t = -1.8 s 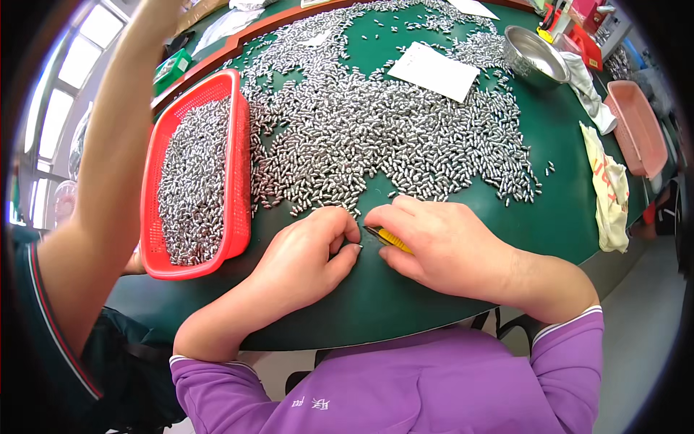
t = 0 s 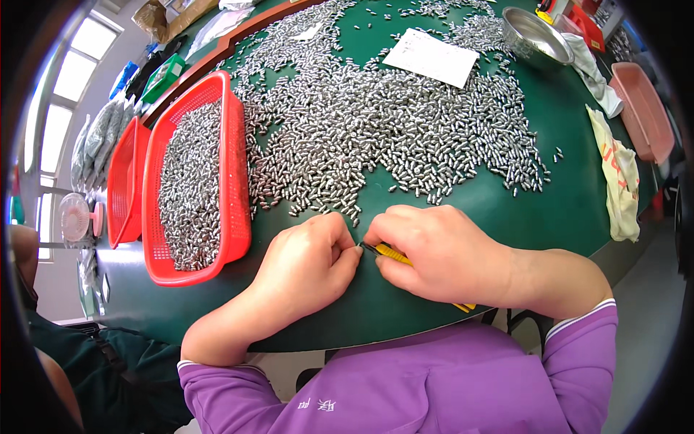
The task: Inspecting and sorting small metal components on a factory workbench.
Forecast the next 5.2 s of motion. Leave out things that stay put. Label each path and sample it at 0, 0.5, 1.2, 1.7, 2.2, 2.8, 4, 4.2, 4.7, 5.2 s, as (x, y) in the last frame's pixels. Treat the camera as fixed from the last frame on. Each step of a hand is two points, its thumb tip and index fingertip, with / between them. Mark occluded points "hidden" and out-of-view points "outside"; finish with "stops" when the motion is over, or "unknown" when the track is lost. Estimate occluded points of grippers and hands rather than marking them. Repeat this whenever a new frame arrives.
yellow utility knife: (397, 256) (396, 256) (396, 256) (396, 255) (396, 256) (399, 220) (472, 138) stops
small oval metal component: (360, 245) (360, 246) (360, 246) (360, 245) (360, 245) (360, 245) (362, 221) stops
right hand: (386, 258)/(386, 243) (386, 259)/(387, 245) (386, 256)/(387, 243) (386, 255)/(385, 242) (386, 260)/(385, 245) (392, 222)/(393, 210) (375, 223)/(373, 213) (375, 222)/(373, 211) (379, 221)/(386, 214) (379, 219)/(378, 211)

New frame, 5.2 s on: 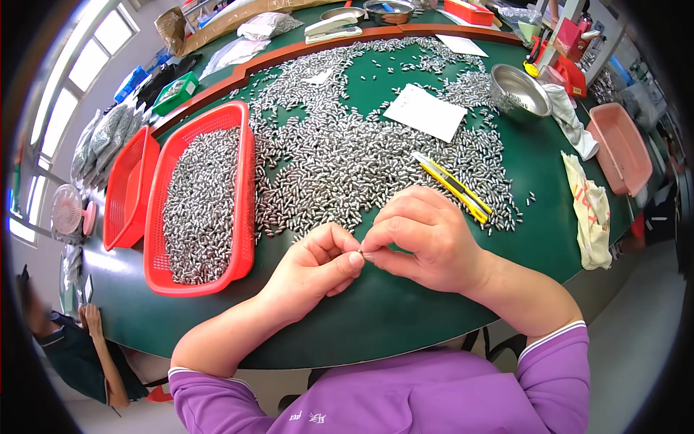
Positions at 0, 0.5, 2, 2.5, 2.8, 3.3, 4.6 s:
left hand: (358, 254)/(353, 253) (363, 259)/(353, 254) (349, 238)/(356, 251) (352, 244)/(355, 257) (358, 254)/(358, 255) (356, 250)/(361, 253) (356, 246)/(361, 251)

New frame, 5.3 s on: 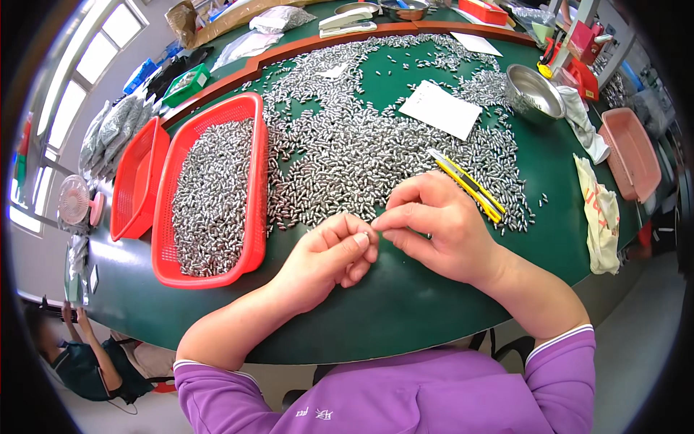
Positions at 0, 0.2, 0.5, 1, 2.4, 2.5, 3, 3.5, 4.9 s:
small oval metal component: hidden hidden hidden hidden hidden hidden (381, 234) (379, 242) (374, 255)
handful of small metal components: hidden hidden hidden hidden (339, 216) (340, 219) (348, 229) (355, 240) (349, 251)
left hand: (360, 233)/(368, 236) (336, 219)/(345, 204) (340, 220)/(348, 207) (344, 219)/(352, 214) (339, 217)/(357, 212) (334, 213)/(352, 205) (364, 232)/(366, 235) (376, 242)/(376, 243) (371, 260)/(367, 259)
right hand: (391, 234)/(386, 225) (385, 248)/(372, 234) (381, 258)/(377, 249) (383, 267)/(382, 259) (388, 237)/(382, 227) (384, 247)/(378, 238) (386, 239)/(386, 228) (387, 245)/(383, 232) (382, 252)/(387, 241)

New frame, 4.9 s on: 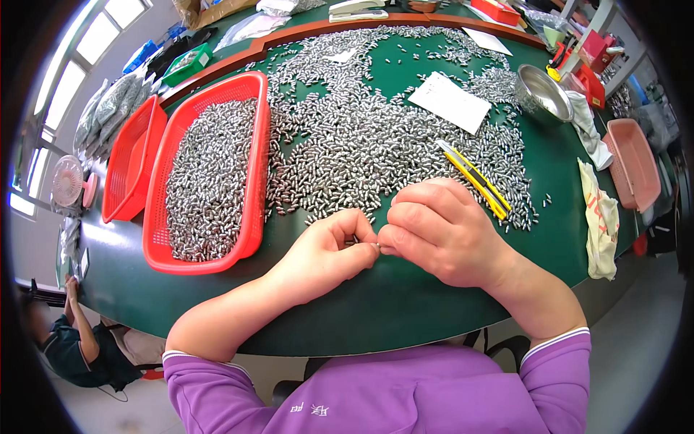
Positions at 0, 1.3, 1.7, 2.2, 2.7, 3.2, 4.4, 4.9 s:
handful of small metal components: (351, 240) hidden hidden hidden hidden hidden (346, 217) (352, 225)
left hand: (374, 250)/(369, 249) (380, 238)/(381, 243) (375, 230)/(381, 233) (344, 195)/(352, 199) (333, 185)/(338, 189) (334, 183)/(338, 185) (344, 193)/(356, 201) (338, 200)/(362, 207)
right hand: (387, 243)/(393, 231) (388, 243)/(397, 228) (395, 234)/(390, 223) (394, 259)/(389, 252) (413, 209)/(423, 201) (401, 268)/(387, 250) (439, 231)/(436, 212) (438, 232)/(434, 223)

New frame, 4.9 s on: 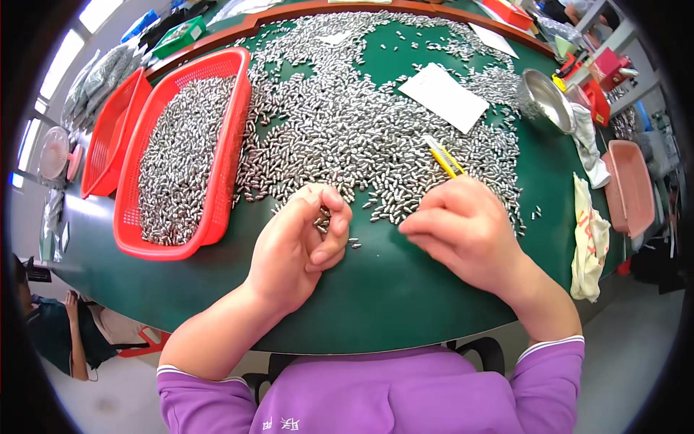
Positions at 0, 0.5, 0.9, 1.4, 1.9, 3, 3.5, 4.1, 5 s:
small oval metal component: hidden hidden hidden hidden hidden (398, 226) (391, 251) (388, 249) hidden
handful of small metal components: (322, 220) (336, 236) (344, 257) (360, 255) (360, 259) (367, 243) (363, 246) (359, 249) (360, 252)
left hand: (310, 192)/(334, 202) (337, 206)/(348, 222) (359, 225)/(365, 239) (383, 258)/(384, 262) (385, 260)/(384, 260) (361, 243)/(382, 239) (379, 251)/(383, 258) (381, 249)/(383, 258) (373, 245)/(378, 242)
right hand: (416, 235)/(413, 227) (419, 225)/(421, 218) (420, 229)/(423, 219) (397, 261)/(396, 247) (397, 263)/(389, 241) (412, 232)/(413, 221) (397, 253)/(404, 236) (398, 252)/(391, 239) (409, 227)/(410, 218)

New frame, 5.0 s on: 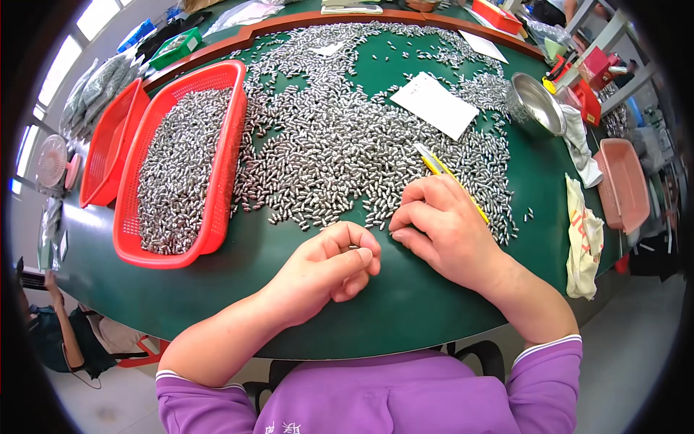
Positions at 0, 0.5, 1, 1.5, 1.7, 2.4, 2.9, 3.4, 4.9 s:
small oval metal component: (391, 234) (382, 260) (376, 249) hidden hidden hidden hidden hidden hidden
small oval metal component: hidden hidden hidden hidden (389, 241) (380, 255) hidden hidden hidden
left hand: (366, 251)/(371, 248) (376, 260)/(375, 264) (368, 247)/(374, 254) (352, 238)/(368, 238) (360, 242)/(369, 246) (376, 258)/(379, 259) (357, 236)/(367, 243) (348, 226)/(359, 231) unknown
right hand: (401, 233)/(402, 224) (388, 260)/(384, 249) (393, 248)/(390, 237) (399, 236)/(400, 227) (399, 239)/(400, 228) (389, 256)/(385, 245) (400, 230)/(396, 221) (398, 237)/(396, 226) (408, 222)/(411, 218)

